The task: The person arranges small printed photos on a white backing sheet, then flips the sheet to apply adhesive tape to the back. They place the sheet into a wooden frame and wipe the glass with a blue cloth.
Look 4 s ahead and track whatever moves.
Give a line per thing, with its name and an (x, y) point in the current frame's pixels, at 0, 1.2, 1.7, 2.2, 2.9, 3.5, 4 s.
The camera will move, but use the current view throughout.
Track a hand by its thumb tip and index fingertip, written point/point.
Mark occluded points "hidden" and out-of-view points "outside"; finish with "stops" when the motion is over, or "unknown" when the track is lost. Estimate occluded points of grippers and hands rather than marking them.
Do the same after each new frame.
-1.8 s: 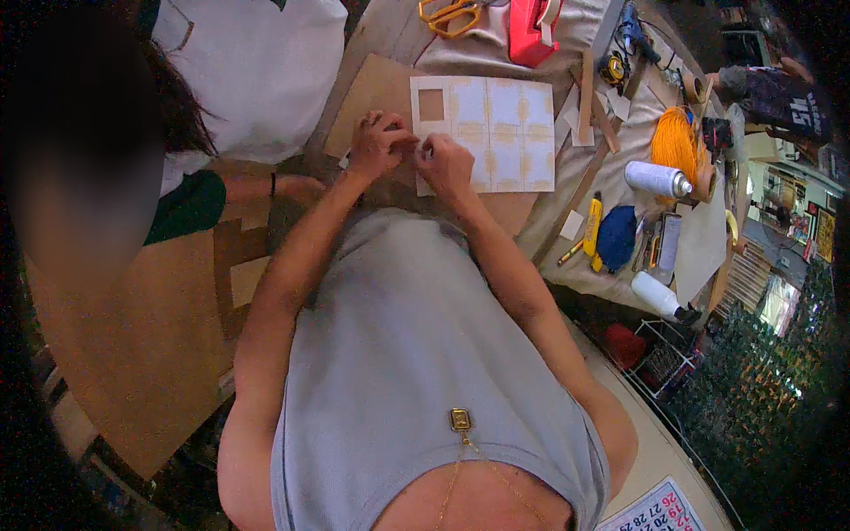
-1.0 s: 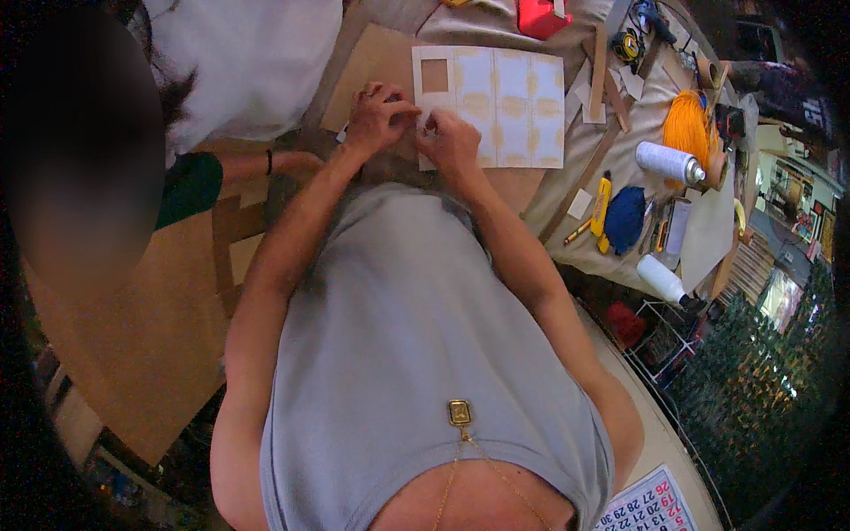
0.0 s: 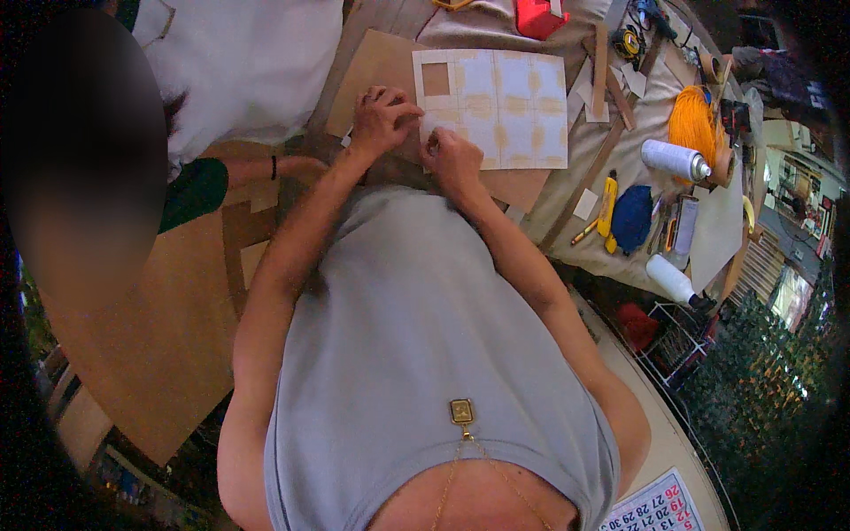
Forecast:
white photo mat sheet with cutout windows: (493, 109) (493, 109) (493, 109) (488, 108) (508, 109) (524, 120) (530, 301)
small dark photo with white border: (347, 139) (373, 136) (439, 88) (560, 136) (616, 153) (659, 185) (634, 161)
left hand: (410, 122)/(415, 110) (360, 148)/(358, 133) (416, 105)/(423, 96) (418, 164)/(437, 126) (428, 153)/(440, 139) outside (454, 377)/(435, 380)
right hand: (423, 144)/(434, 142) (436, 153)/(441, 145) (467, 111)/(459, 110) (553, 143)/(557, 136) (619, 161)/(617, 151) (657, 191)/(657, 180) (636, 175)/(625, 149)

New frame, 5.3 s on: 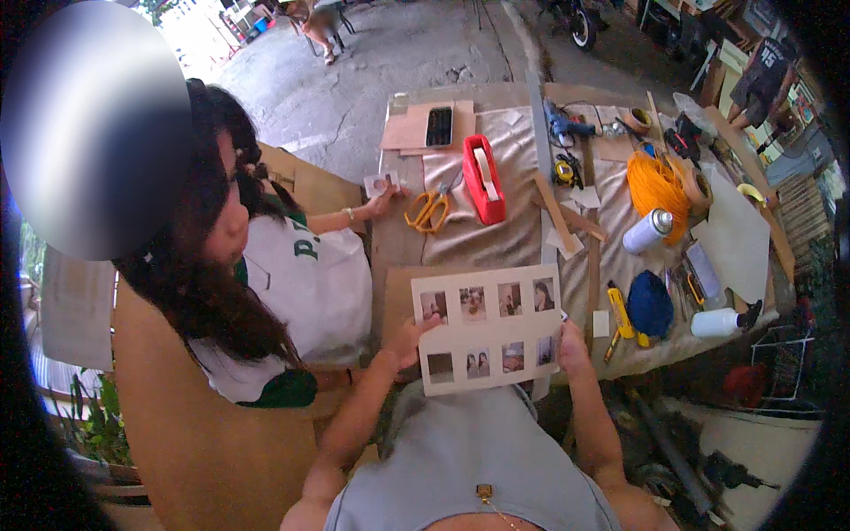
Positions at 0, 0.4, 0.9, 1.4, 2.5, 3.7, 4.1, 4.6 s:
white photo mat sheet with cutout windows: (489, 328) (488, 269) (514, 269) (510, 256) (506, 259) (497, 276) stops
small dark photo with white border: (563, 317) (577, 314) (475, 318) (478, 316) (480, 320) (475, 332) stops
left hand: (431, 306)/(441, 307) (411, 267)/(435, 265) (445, 256)/(467, 259) (435, 263)/(462, 259) (443, 267)/(457, 267) (432, 268)/(442, 263) stops
right hand: (558, 311)/(550, 303) (582, 311)/(584, 302) (487, 362)/(487, 330) (497, 358)/(503, 324) (508, 357)/(502, 331) (505, 357)/(492, 348) stops

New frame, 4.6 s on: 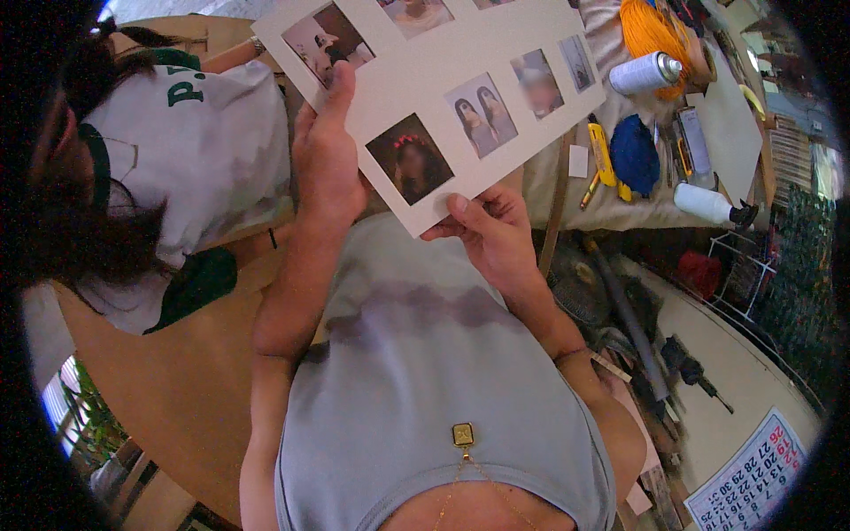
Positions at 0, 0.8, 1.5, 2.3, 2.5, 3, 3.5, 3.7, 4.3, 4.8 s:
white photo mat sheet with cutout windows: (445, 77) (444, 79) (445, 80) (452, 79) (456, 84) (451, 80) (449, 77) (447, 77) (450, 65) (455, 48)
left hand: (340, 63)/(354, 64) (327, 69)/(352, 64) (333, 65)/(353, 65) (343, 65)/(362, 67) (345, 68)/(363, 66) (337, 68)/(353, 71) (374, 93)/(370, 72) (382, 107)/(374, 76) (386, 113)/(373, 69) (382, 113)/(366, 58)

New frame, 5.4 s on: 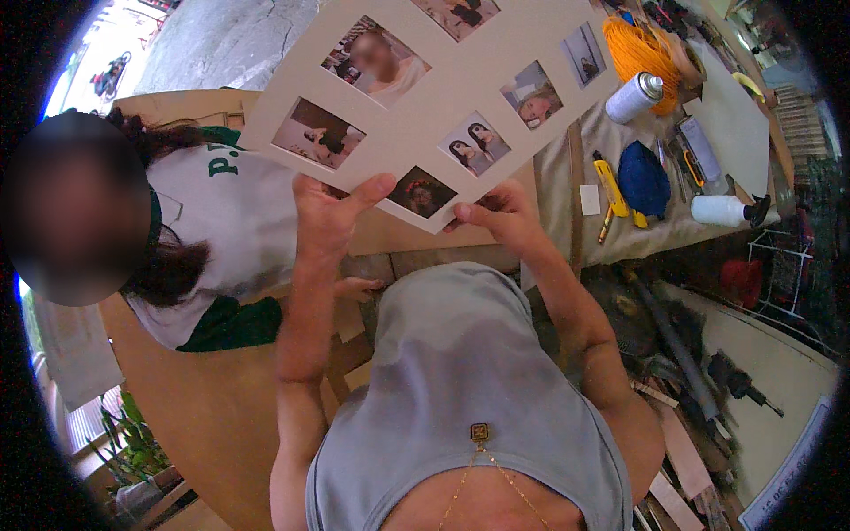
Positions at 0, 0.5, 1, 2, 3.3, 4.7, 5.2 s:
white photo mat sheet with cutout windows: (441, 93) (432, 84) (474, 154) (465, 198) stops
small dark photo with white border: (421, 192) (405, 181) (378, 172) (402, 198) stops
strip of masking tape: hidden hidden hidden hidden hidden (474, 80) (437, 199)
left hand: (389, 178)/(369, 139) (382, 178)/(359, 143) (406, 195)/(424, 170) (422, 231)/(433, 218) (417, 221)/(400, 193) stops
right hand: (458, 212)/(448, 203) (447, 193)/(442, 178) (522, 190)/(517, 183) (495, 178)/(498, 164) (430, 206)/(425, 190) (469, 86)/(477, 81) (440, 212)/(439, 207)

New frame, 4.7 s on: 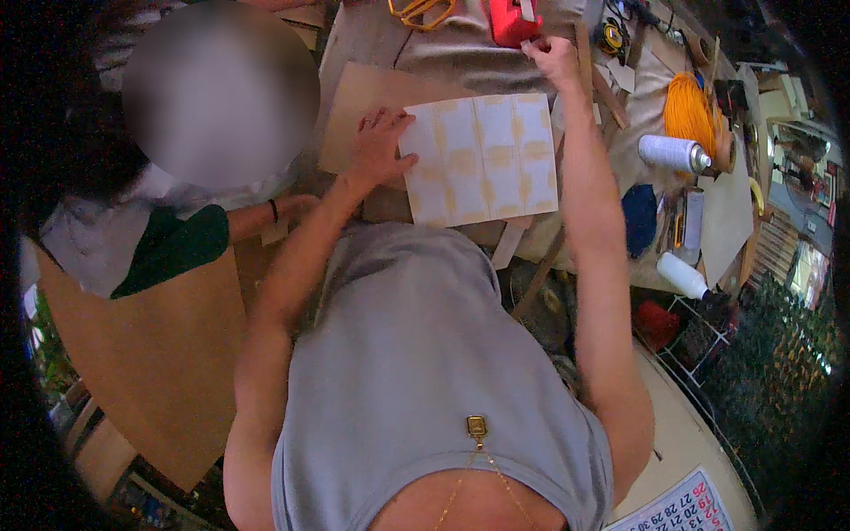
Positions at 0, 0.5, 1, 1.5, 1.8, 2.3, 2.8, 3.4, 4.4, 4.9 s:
strip of masking tape: (529, 44) (439, 142) (438, 139) stops
strip of masking tape: hidden hidden hidden hidden hidden hidden hidden hidden (528, 10) (529, 47)
right hand: (524, 49)/(533, 48) (441, 158)/(441, 152) (429, 160)/(412, 115) (427, 163)/(413, 115) (436, 159)/(446, 120) (426, 159)/(413, 137) (423, 155)/(407, 140) (433, 155)/(416, 138) (535, 15)/(527, 13) (524, 45)/(531, 42)

